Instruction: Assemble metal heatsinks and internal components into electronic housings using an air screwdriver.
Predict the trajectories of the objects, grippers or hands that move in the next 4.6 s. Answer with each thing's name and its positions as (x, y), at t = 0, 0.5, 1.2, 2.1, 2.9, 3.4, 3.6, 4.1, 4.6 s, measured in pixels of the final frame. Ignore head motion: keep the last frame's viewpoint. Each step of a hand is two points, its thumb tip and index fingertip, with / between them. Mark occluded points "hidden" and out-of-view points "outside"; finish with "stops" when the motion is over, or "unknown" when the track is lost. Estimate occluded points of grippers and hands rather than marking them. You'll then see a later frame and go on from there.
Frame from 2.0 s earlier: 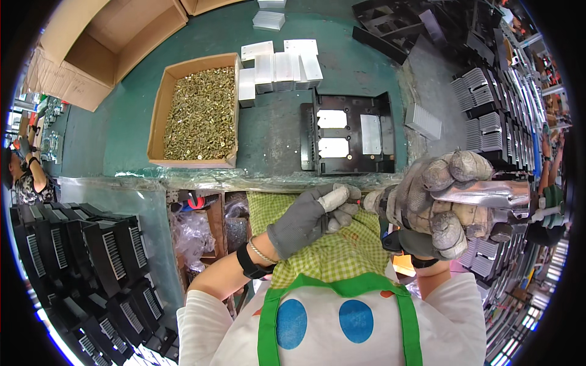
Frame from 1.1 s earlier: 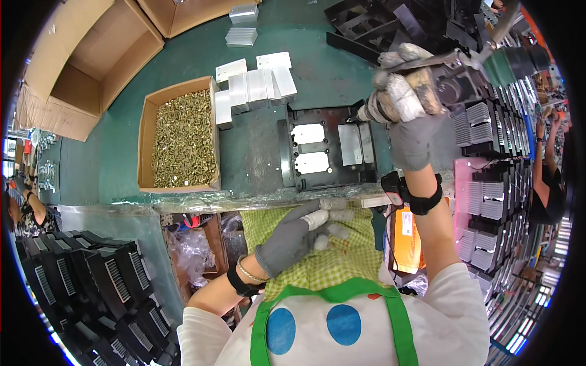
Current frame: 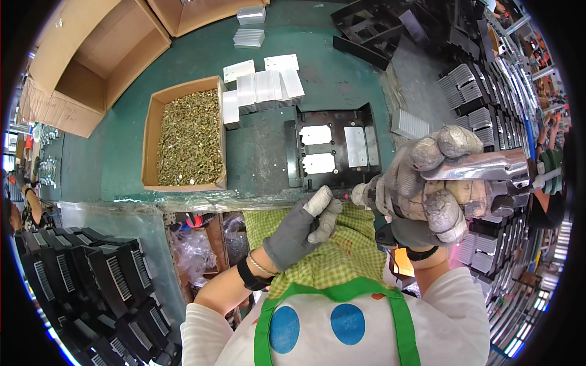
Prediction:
air screwdriver: (446, 190) (440, 173) (375, 73) (415, 204) (421, 198) (410, 189) (380, 153) (344, 148) (417, 195)
left hand: (322, 188)/(340, 211) (329, 185)/(350, 189) (333, 214)/(345, 218) (307, 194)/(320, 217) (299, 194)/(314, 226) (303, 199)/(329, 213) (315, 217)/(334, 212) (314, 214)/(329, 213) (300, 201)/(318, 211)
right hand: (455, 199)/(425, 134) (441, 155)/(397, 108) (327, 82)/(340, 53) (384, 231)/(360, 192) (394, 208)/(395, 154) (374, 200)/(380, 139) (359, 154)/(348, 104) (295, 167)/(297, 124) (344, 207)/(330, 167)

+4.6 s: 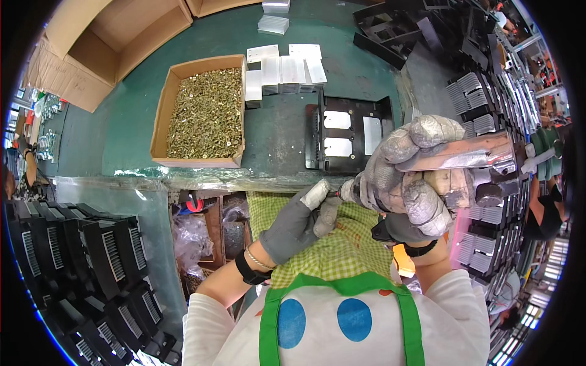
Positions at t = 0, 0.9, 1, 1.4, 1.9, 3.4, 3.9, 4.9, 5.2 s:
air screwdriver: (435, 178) (424, 177) (428, 161) (385, 90) (383, 83) (430, 84) (383, 78) (431, 162) (442, 118)
left hand: (318, 183)/(334, 195) (315, 186)/(340, 198) (322, 190)/(344, 193) (324, 202)/(341, 196) (313, 187)/(328, 188) (313, 198)/(328, 191) (307, 196)/(319, 190) (311, 171)/(328, 194) (307, 165)/(340, 190)
right hand: (366, 187)/(354, 148) (356, 193)/(347, 150) (386, 167)/(367, 112) (339, 93)/(351, 59) (323, 95)/(346, 59) (400, 64)/(392, 37) (330, 86)/(349, 53) (367, 185)/(349, 157) (429, 115)/(382, 75)

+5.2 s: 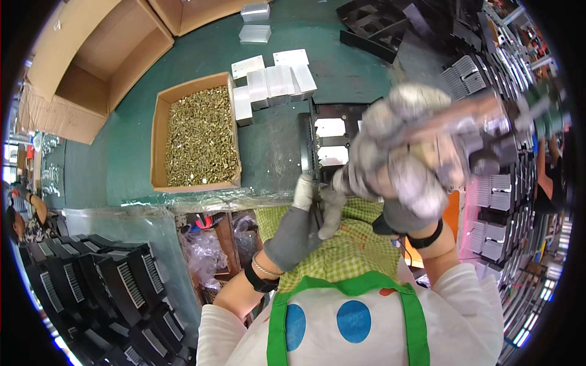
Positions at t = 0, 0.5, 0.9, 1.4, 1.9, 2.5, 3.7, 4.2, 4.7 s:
air screwdriver: (430, 156) (348, 44) (328, 53) (414, 20) (349, 15) stops
black housing with fitted heatsinks: (346, 140) (346, 140) (346, 140) (346, 140) (346, 140) (348, 151) (349, 150) (349, 153) (349, 157)
left hand: (304, 180)/(340, 201) (296, 186)/(329, 206) (299, 186)/(330, 205) (197, 180)/(219, 174) (303, 141)/(293, 102) (295, 129)/(300, 100) (297, 115)/(308, 93) (306, 119)/(312, 96) (299, 116)/(311, 99)
right hand: (422, 127)/(367, 87) (306, 55)/(319, 31) (290, 69)/(298, 45) (386, 36)/(391, 16) (402, 84)/(382, 77) (402, 84)/(388, 99) (392, 84)/(393, 112) (393, 94)/(383, 116) (409, 104)/(400, 133)

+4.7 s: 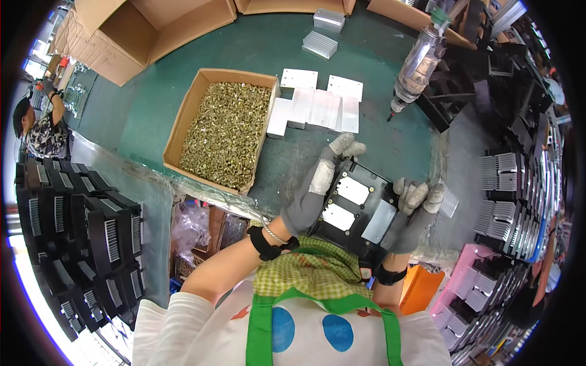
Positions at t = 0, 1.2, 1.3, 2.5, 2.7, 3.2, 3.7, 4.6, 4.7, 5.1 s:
black housing with fitted heatsinks: (360, 210) (362, 221) (361, 222) (358, 236) (361, 237) (373, 224) (401, 198) (84, 231) (60, 249) (71, 245)
black assembly jig: hidden hidden hidden hidden hidden (353, 203) (363, 211) stops
left hand: (330, 155)/(349, 138) (331, 154)/(345, 125) (332, 155)/(346, 125) (331, 156)/(349, 130) (333, 162)/(349, 131) (332, 153)/(345, 129) (343, 188)/(379, 172) (127, 248)/(126, 208) (108, 270)/(98, 227) (118, 247)/(115, 222)
right hand: (439, 186)/(417, 208) (366, 181)/(362, 177) (365, 182)/(360, 177) (343, 219)/(343, 214) (349, 219)/(351, 212) (403, 236)/(392, 229) (452, 163)/(459, 141) (72, 249)/(94, 235) (61, 231)/(74, 219) (65, 203)/(64, 194)

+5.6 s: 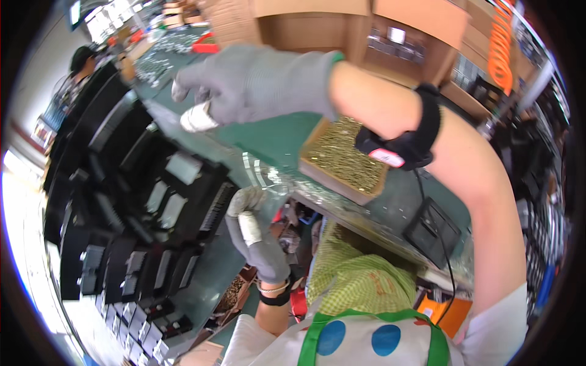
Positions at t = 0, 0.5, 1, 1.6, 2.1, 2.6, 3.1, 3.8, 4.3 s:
black assembly jig: (432, 233) (432, 233) (432, 233) (432, 233) (432, 233) (432, 233) (432, 233) (427, 221) (424, 228)
small aluminium heatsink: hidden (433, 164) (448, 171) (433, 233) (427, 235) (432, 238) (428, 235) (420, 231) (415, 227)
small aluminium heatsink: (427, 160) (427, 160) (435, 171) (438, 180) stops
left hand: (244, 213)/(249, 193) (354, 193)/(362, 182) (408, 207)/(412, 197) (409, 207)/(413, 196) (424, 220)/(429, 204) (432, 234)/(435, 208) (427, 222)/(430, 200) (408, 219)/(413, 197) (410, 210)/(414, 190)
right hand: (203, 120)/(202, 100) (435, 181)/(434, 148) (446, 180)/(451, 162) (433, 254)/(435, 218) (428, 243)/(431, 235) (423, 254)/(442, 222) (418, 247)/(430, 224) (410, 243)/(418, 217) (420, 204)/(420, 198)

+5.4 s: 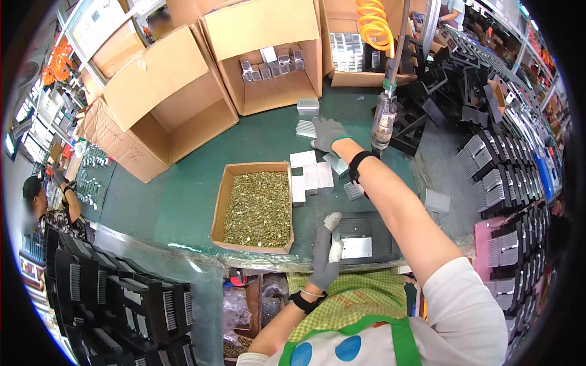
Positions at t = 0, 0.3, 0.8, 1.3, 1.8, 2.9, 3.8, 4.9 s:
small aluminium heatsink: (308, 129) (321, 134) (363, 219) (354, 224) (358, 225) stops
wide aluminium heatsink: (437, 201) (437, 201) (437, 201) (437, 201) (425, 199) (395, 232) (383, 237) (387, 233)
left hand: (339, 242)/(337, 218) (335, 239)/(335, 217) (333, 238)/(335, 217) (343, 223)/(343, 210) (345, 220)/(342, 212) stops
right hand: (316, 141)/(317, 122) (332, 144)/(326, 121) (362, 217)/(362, 203) (362, 216)/(360, 213) (418, 207)/(420, 182) (406, 234)/(405, 214) (384, 258)/(383, 215) (460, 120)/(464, 137)

